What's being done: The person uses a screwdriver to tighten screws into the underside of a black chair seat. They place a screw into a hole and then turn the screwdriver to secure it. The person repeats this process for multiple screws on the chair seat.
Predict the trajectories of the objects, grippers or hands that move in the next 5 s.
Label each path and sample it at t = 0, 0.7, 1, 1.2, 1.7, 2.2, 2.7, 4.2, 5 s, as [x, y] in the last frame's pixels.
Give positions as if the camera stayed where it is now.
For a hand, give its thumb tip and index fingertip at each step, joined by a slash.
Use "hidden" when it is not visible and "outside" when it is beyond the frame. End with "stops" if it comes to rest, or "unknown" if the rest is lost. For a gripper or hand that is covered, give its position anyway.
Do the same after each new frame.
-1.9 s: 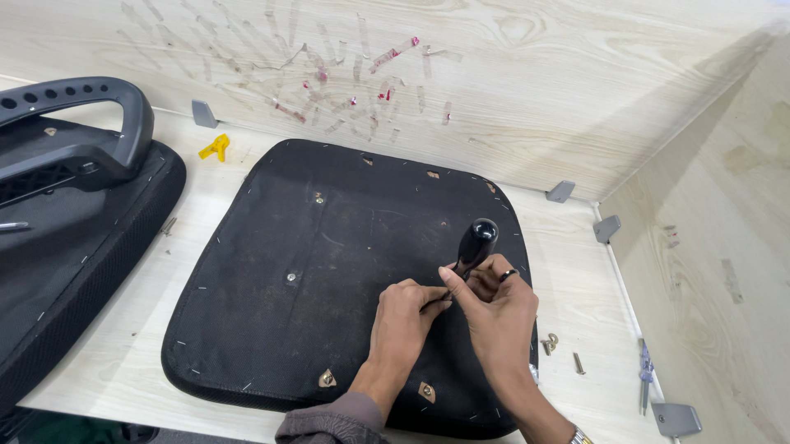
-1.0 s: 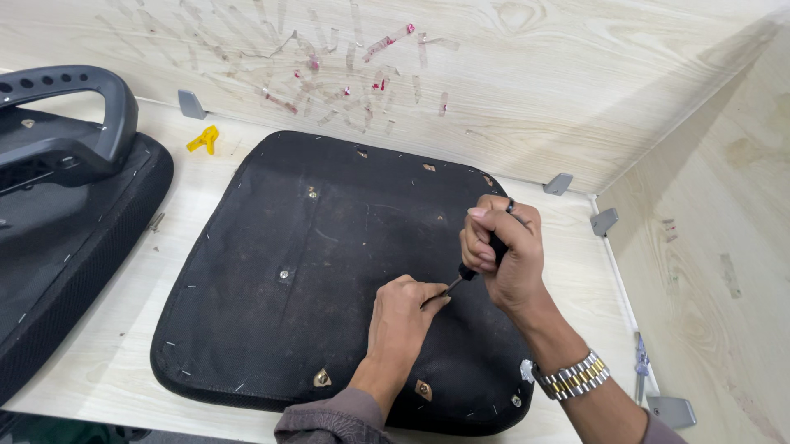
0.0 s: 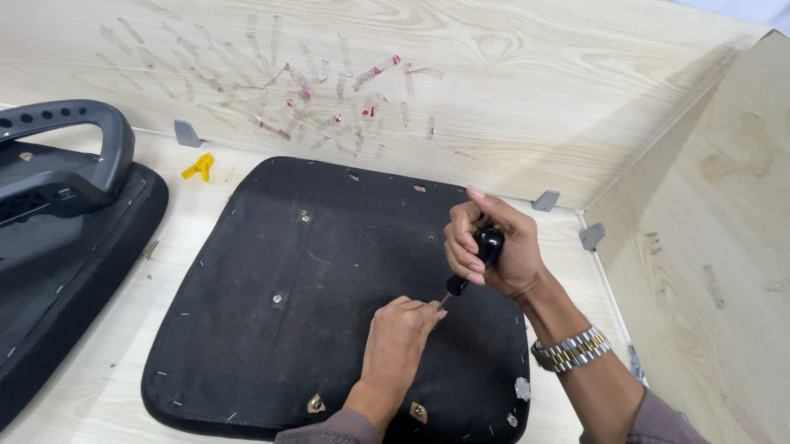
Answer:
black-handled screwdriver: [473, 261] [467, 258] [468, 251] [468, 257] [465, 273] [464, 267] [451, 271] [467, 270] [462, 252]
left hand: [442, 313]/[436, 310] [442, 315]/[435, 307] [440, 313]/[433, 309] [440, 311]/[434, 307] [438, 312]/[434, 305] [439, 310]/[432, 311] [437, 312]/[430, 305] [439, 312]/[437, 304] [484, 241]/[476, 225]
right hand: [480, 186]/[481, 249] [503, 206]/[468, 242] [475, 192]/[467, 234] [461, 209]/[484, 246] [489, 229]/[473, 254] [464, 227]/[469, 258] [450, 207]/[458, 256] [441, 281]/[445, 284] [434, 256]/[439, 258]

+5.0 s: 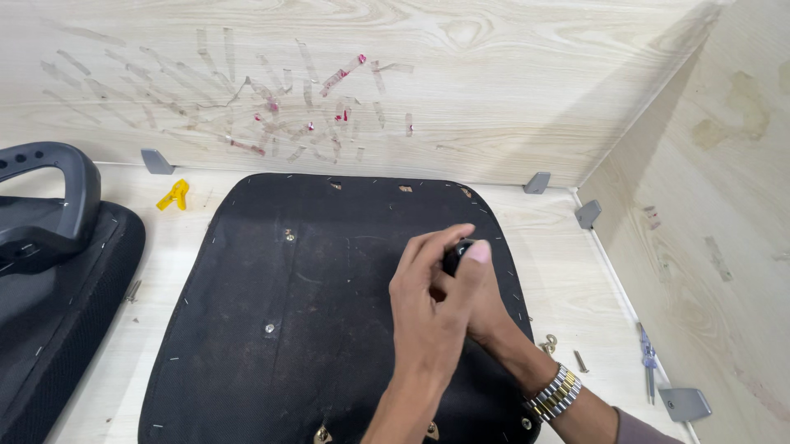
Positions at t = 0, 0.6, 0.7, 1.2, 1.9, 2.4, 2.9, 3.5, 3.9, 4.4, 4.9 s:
black-handled screwdriver: [454, 261] [478, 269] [476, 265] [478, 253] [477, 259] [493, 264] [479, 262] [475, 264] [472, 264] [489, 274] [489, 277]
left hand: [475, 252]/[465, 233] [507, 272]/[505, 273] [509, 278]/[510, 278] [513, 252]/[499, 246] [492, 226]/[478, 255] [508, 250]/[491, 264] [509, 244]/[497, 246] [491, 218]/[482, 226] [485, 231]/[483, 248] [498, 248]/[497, 263] [502, 267]/[508, 284]
right hand: [426, 267]/[432, 269] [441, 267]/[451, 270] [446, 259]/[451, 266] [451, 256]/[456, 270] [439, 294]/[442, 281] [440, 293]/[453, 275] [439, 278]/[454, 260] [456, 277]/[443, 265] [450, 296]/[442, 288] [470, 294]/[460, 285] [465, 297]/[460, 286]

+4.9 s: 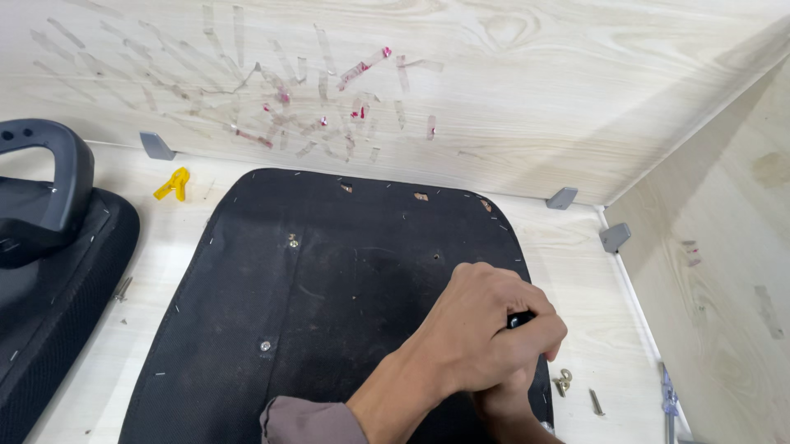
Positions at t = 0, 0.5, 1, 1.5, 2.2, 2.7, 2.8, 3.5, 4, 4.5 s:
black-handled screwdriver: [517, 322] hidden hidden hidden [486, 319] [622, 392] [635, 394] outside [562, 427] [594, 375]
left hand: [546, 330]/[549, 347] [597, 304]/[574, 301] [550, 300]/[547, 291] [538, 303]/[535, 313] [523, 321]/[539, 294] [451, 412]/[448, 373] [449, 411]/[448, 372] [449, 411]/[445, 366] [450, 410]/[446, 366] [420, 394]/[416, 374]
right hand: [484, 332]/[478, 317] [481, 342]/[477, 323] [479, 354]/[468, 329] [478, 328]/[475, 317] [458, 326]/[451, 329] [597, 322]/[616, 365] [680, 327]/[663, 356] outside/[538, 419] outside/[545, 423] [573, 400]/[581, 364]

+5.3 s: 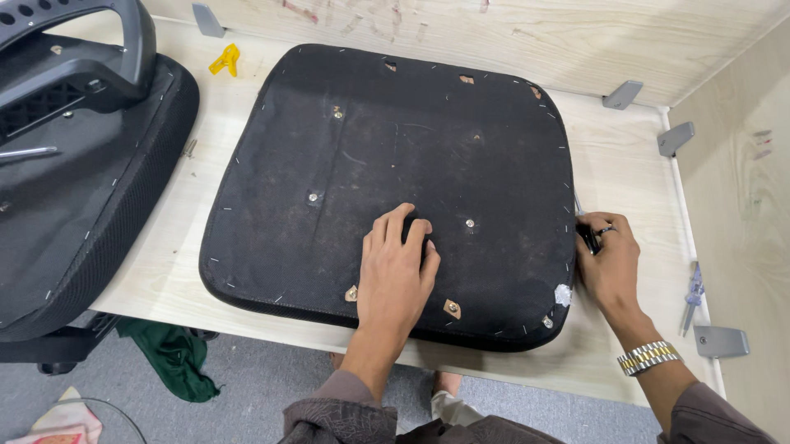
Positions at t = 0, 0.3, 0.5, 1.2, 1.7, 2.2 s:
silver screw: hidden hidden hidden hidden [573, 248] [521, 162]
left hand: [430, 244]/[424, 227] [430, 244]/[424, 229] [431, 243]/[426, 229] [430, 243]/[426, 230] [437, 237]/[425, 207] [461, 186]/[456, 163]
right hand: [576, 233]/[577, 217] [575, 233]/[576, 221] [574, 233]/[574, 219] [573, 292]/[576, 282] [580, 257]/[577, 257] [522, 171]/[530, 154]

